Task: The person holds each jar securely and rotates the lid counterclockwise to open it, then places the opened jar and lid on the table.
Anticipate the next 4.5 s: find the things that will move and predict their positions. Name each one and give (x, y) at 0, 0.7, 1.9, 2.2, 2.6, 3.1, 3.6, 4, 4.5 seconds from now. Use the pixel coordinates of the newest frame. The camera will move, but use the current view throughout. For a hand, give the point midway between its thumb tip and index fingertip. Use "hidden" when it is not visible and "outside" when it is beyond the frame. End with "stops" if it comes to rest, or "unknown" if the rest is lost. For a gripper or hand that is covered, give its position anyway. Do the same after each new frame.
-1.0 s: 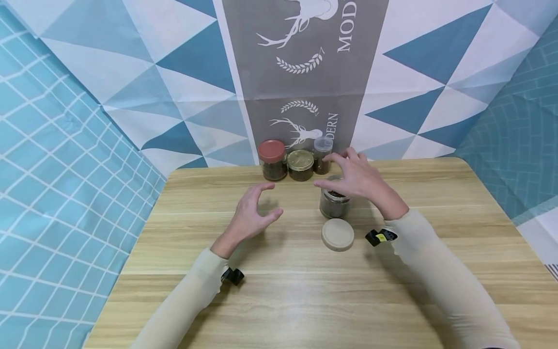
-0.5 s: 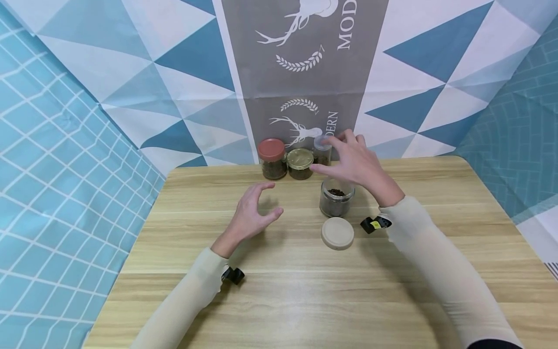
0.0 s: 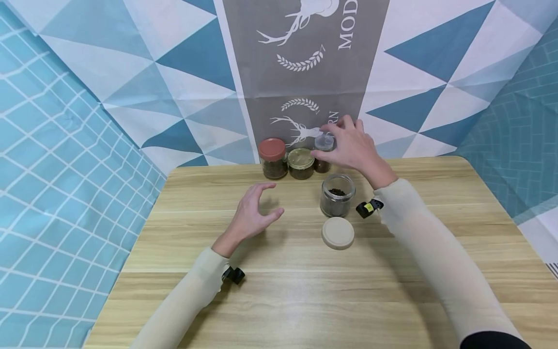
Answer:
right hand: (312, 140) (315, 136) (312, 149) (316, 151) (313, 152) (313, 157) (316, 152) (319, 143) (320, 143)

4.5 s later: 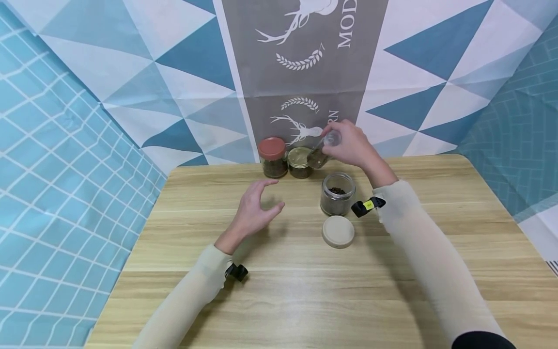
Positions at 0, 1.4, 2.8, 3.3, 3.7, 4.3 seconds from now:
slim clear jar with brown contents: (322, 153) (295, 186) (294, 192) (294, 194) stops
small translucent lid: (332, 138) (309, 176) (306, 183) (306, 185) stops
left hand: (276, 192) (295, 184) (292, 191) (294, 194) (297, 201) (298, 200)
right hand: (319, 142) (295, 179) (293, 183) (293, 186) (294, 194) (294, 189)

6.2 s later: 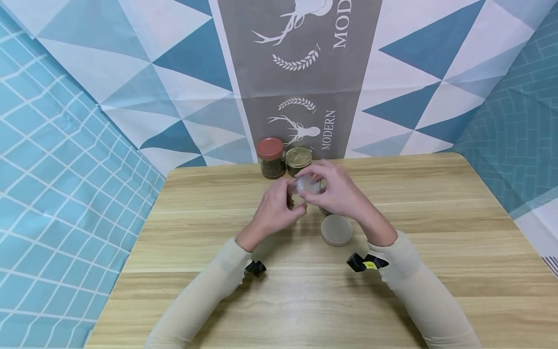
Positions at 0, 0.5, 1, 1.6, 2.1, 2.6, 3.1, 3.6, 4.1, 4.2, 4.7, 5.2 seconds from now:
slim clear jar with brown contents: (295, 196) (294, 197) (293, 200) (291, 199) (291, 196) (294, 195) (295, 195) (295, 197) (295, 201) stops
small translucent lid: (308, 185) (307, 188) (307, 191) (304, 190) (302, 186) (307, 186) (308, 186) (308, 188) (309, 192) (309, 193) stops
left hand: (296, 196) (296, 201) (298, 208) (296, 203) (292, 196) (294, 196) (295, 197) (296, 200) (301, 202) (301, 205) (302, 215) (300, 212)
right hand: (295, 187) (295, 191) (295, 195) (295, 185) (298, 176) (293, 186) (294, 187) (294, 192) (293, 197) (293, 200) (295, 208) (293, 201)

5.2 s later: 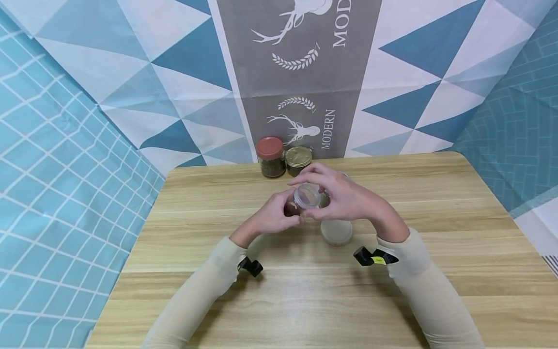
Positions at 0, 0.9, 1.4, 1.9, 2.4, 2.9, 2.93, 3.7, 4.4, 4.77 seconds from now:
slim clear jar with brown contents: (295, 205) (292, 195) (294, 196) (295, 196) (295, 199) (295, 204) (295, 204) (294, 206) (284, 202) (275, 203)
small translucent lid: (307, 196) (300, 184) (307, 186) (309, 187) (310, 189) (310, 196) (310, 196) (311, 195) (334, 187) (350, 186)
left hand: (300, 211) (291, 196) (295, 197) (295, 198) (297, 204) (299, 213) (299, 214) (297, 215) (284, 214) (276, 214)
right hand: (293, 200) (301, 176) (295, 183) (294, 189) (297, 193) (298, 202) (298, 203) (300, 201) (322, 191) (340, 189)

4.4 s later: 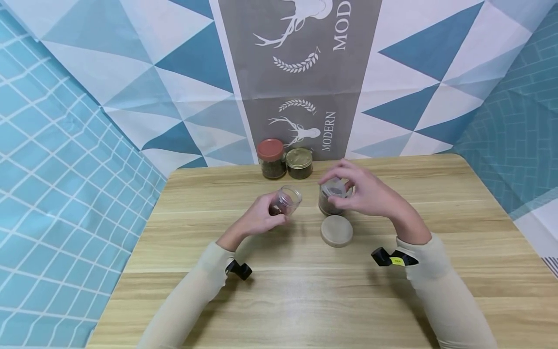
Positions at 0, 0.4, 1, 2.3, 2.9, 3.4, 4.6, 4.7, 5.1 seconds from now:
slim clear jar with brown contents: (284, 203) (276, 204) (270, 198) (261, 191) (258, 191) (257, 191) (260, 191) stops
small translucent lid: (334, 188) (350, 187) (365, 187) (361, 219) (360, 223) stops
left hand: (284, 215) (276, 215) (272, 207) (268, 194) (264, 192) stops
right hand: (322, 192) (340, 190) (353, 191) (352, 230) (350, 232) (350, 232) (354, 214) (354, 210) (348, 188)

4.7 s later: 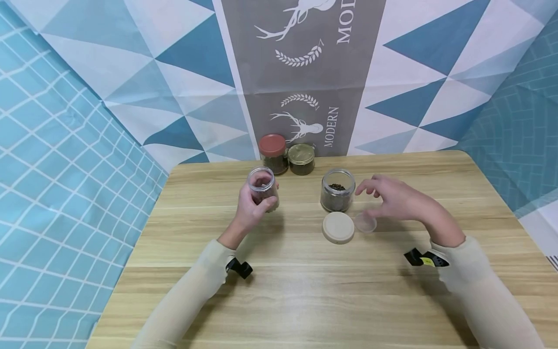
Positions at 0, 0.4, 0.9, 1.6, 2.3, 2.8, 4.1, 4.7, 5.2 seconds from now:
slim clear jar with brown contents: (262, 187) (263, 183) (266, 181) (277, 182) (293, 184) (300, 186) (306, 188) (310, 179) (327, 176)
left hand: (268, 188) (268, 186) (271, 184) (283, 184) (297, 186) (304, 189) (304, 192) (303, 185) (299, 186)
right hand: (357, 207) (351, 185) (348, 169) (335, 163) (314, 167) (300, 174) (297, 187) (305, 176) (322, 168)

